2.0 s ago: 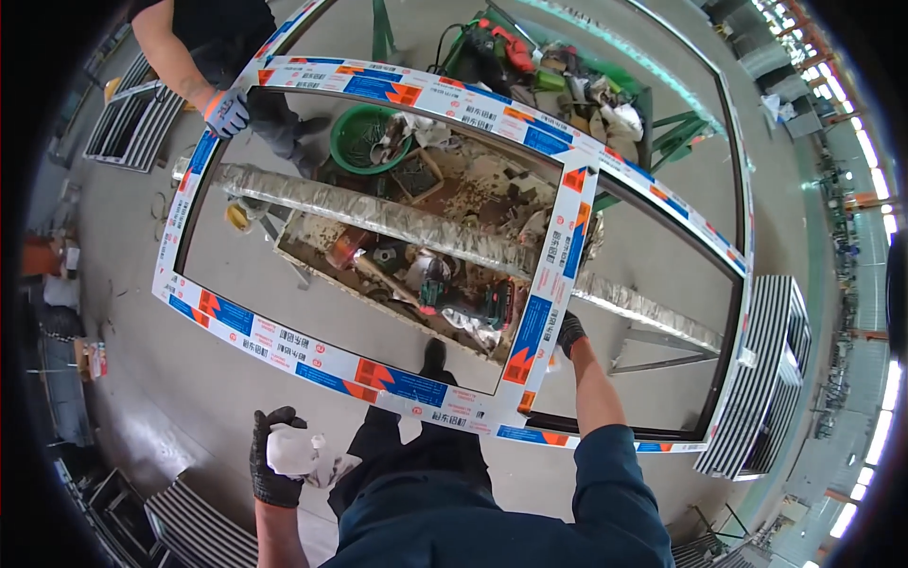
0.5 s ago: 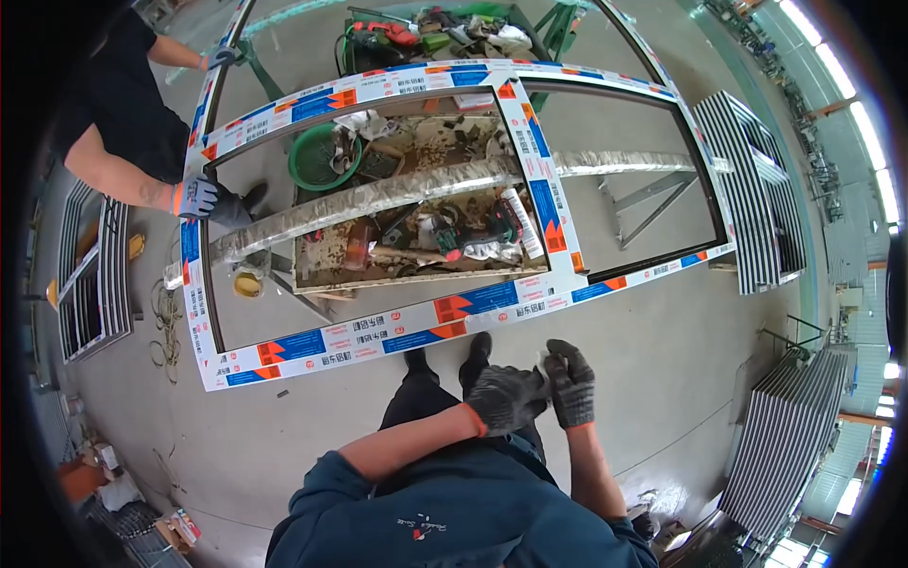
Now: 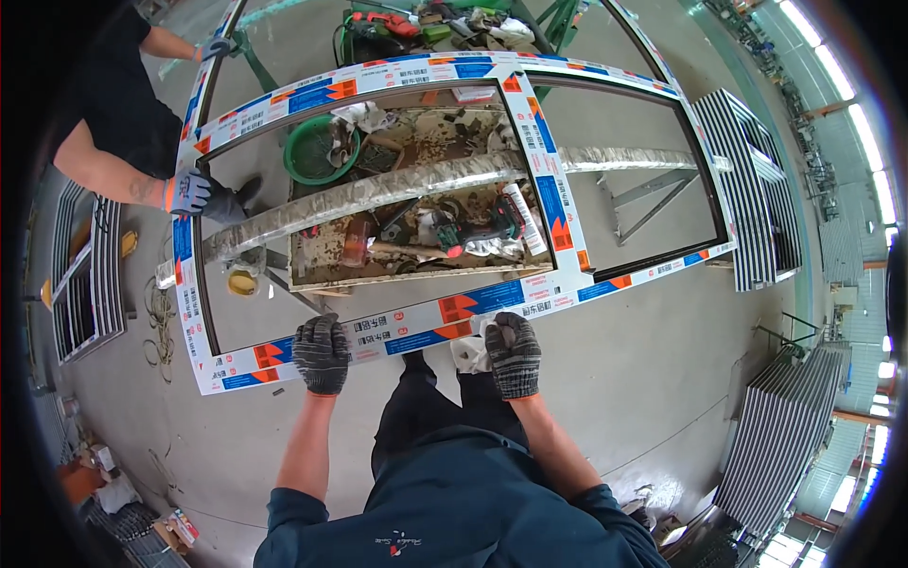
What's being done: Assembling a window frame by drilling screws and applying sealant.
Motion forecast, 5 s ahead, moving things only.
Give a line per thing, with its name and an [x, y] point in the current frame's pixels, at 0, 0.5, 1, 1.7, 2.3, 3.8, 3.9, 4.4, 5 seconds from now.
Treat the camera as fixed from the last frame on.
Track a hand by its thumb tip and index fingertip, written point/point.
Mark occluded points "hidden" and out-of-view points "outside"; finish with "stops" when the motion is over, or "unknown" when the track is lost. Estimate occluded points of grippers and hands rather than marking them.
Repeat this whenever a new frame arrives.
white wiping rag: [471, 352] [480, 335] [500, 326] [523, 340] [491, 351] hidden [498, 334] [534, 335] [514, 337]
right hand: [490, 329]/[499, 320] [479, 325]/[484, 321] [504, 318]/[510, 315] [545, 305]/[550, 304] [496, 326]/[498, 327] [473, 333]/[475, 330] [513, 317]/[514, 315] [560, 300]/[559, 299] [473, 339]/[474, 333]

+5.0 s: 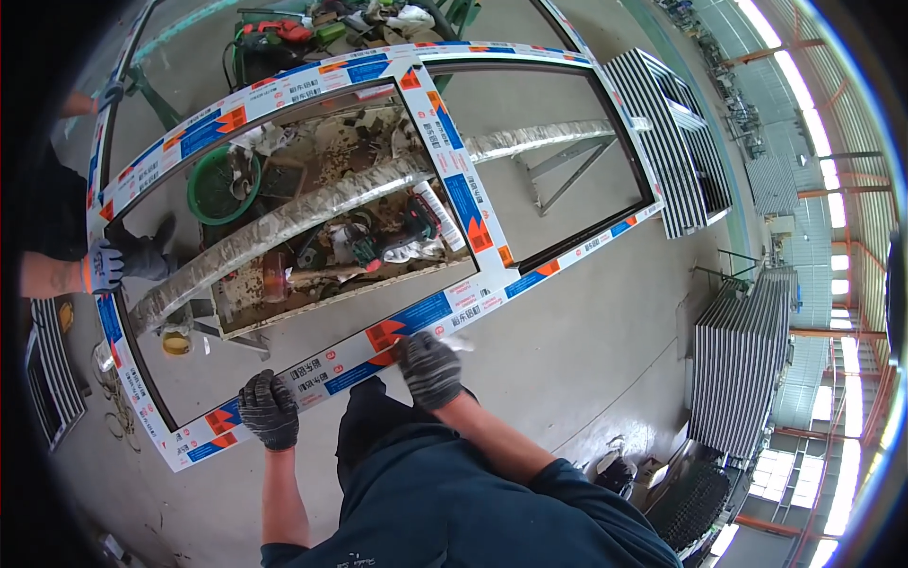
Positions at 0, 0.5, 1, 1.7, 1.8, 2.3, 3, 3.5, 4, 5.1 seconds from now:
white wiping rag: [451, 342] [416, 357] [436, 356] [488, 323] [465, 342] [487, 324] [453, 343] [427, 356] [499, 318] [484, 344]
right hand: [411, 352]/[411, 346] [428, 340]/[428, 333] [461, 318]/[459, 312] [462, 317]/[466, 319] [491, 300]/[493, 302] [517, 274]/[521, 274] [478, 301]/[478, 299] [439, 331]/[445, 326] [523, 280]/[527, 282] [444, 330]/[441, 325]

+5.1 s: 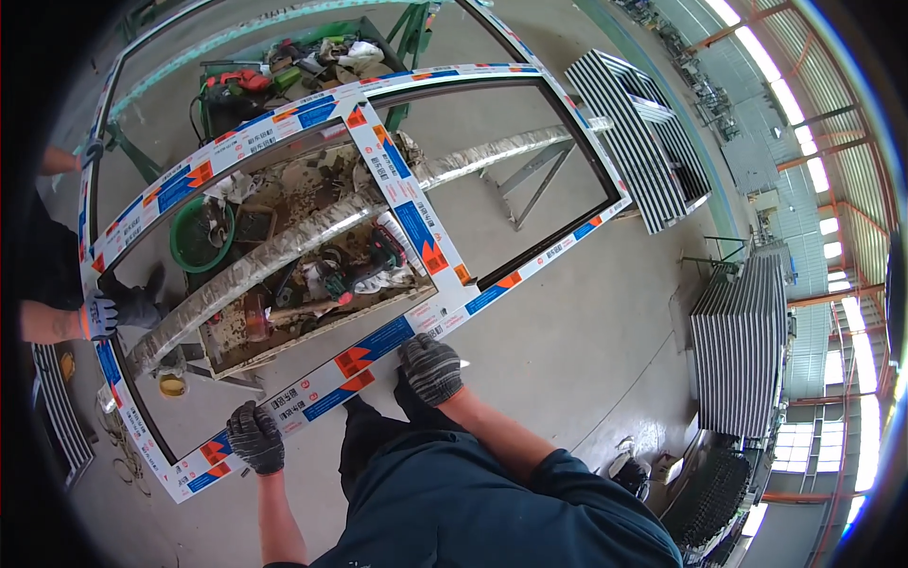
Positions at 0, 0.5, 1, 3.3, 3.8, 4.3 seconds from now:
large taped aluminium window frame: [349, 99] [349, 99] [349, 99] [349, 99] [381, 80] [402, 67]
white wiping rag: [457, 362] [427, 382] [311, 419] hidden hidden hidden
left hand: [256, 413]/[250, 404] [260, 409]/[253, 397] [292, 409]/[301, 383] [550, 194]/[566, 184] [581, 198]/[583, 216] [572, 153]/[573, 154]
right hand: [416, 352]/[413, 348] [348, 386]/[349, 384] [316, 390]/[313, 370] [633, 271]/[637, 272] [642, 104]/[642, 108] [562, 52]/[562, 65]

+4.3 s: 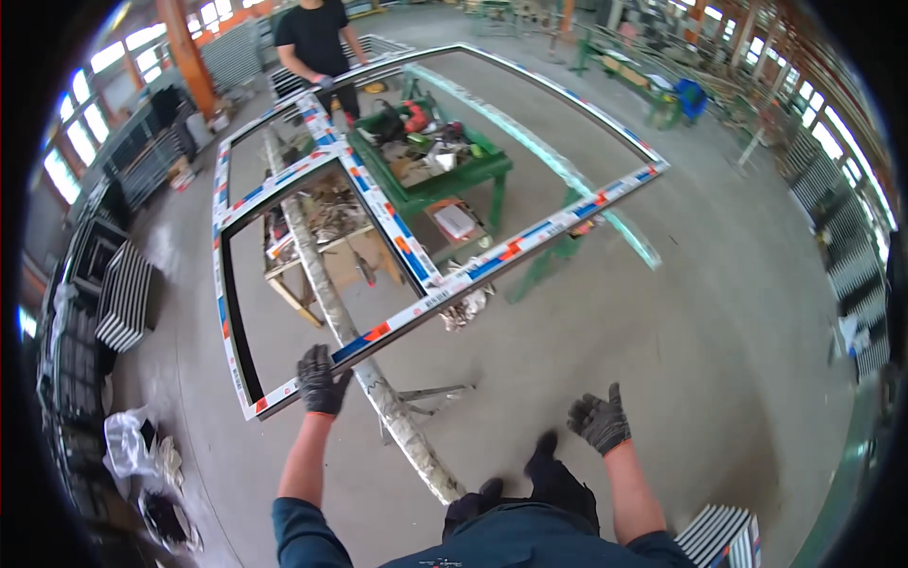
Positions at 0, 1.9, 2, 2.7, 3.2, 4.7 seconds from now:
large taped aluminium window frame: [338, 146] [365, 18] [366, 16] outside [356, 41] [384, 122]
left hand: [346, 374]/[321, 349] [516, 211]/[487, 201] [518, 214]/[490, 205] outside [359, 178]/[351, 167] [396, 331]/[412, 312]
right hand: [613, 387]/[583, 398] [567, 120]/[532, 126] [568, 121]/[531, 128] [526, 91]/[506, 80] [517, 177]/[519, 164] [540, 236]/[543, 225]

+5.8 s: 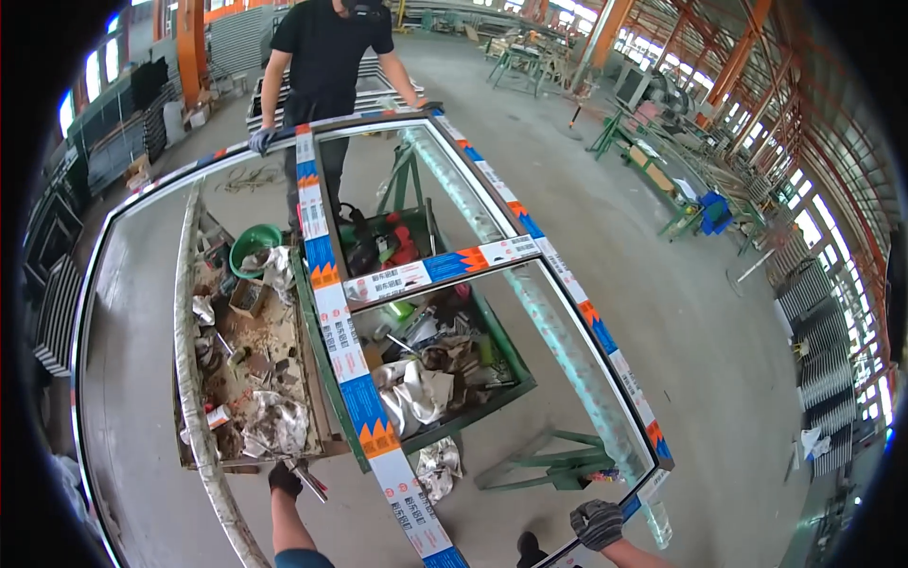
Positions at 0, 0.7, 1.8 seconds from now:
metal caulking gun with red handle: [308, 480] outside [658, 431]
left hand: [285, 462]/[292, 468] outside [646, 427]/[623, 415]
right hand: [575, 516]/[582, 515] outside/[486, 520] [704, 461]/[679, 448]

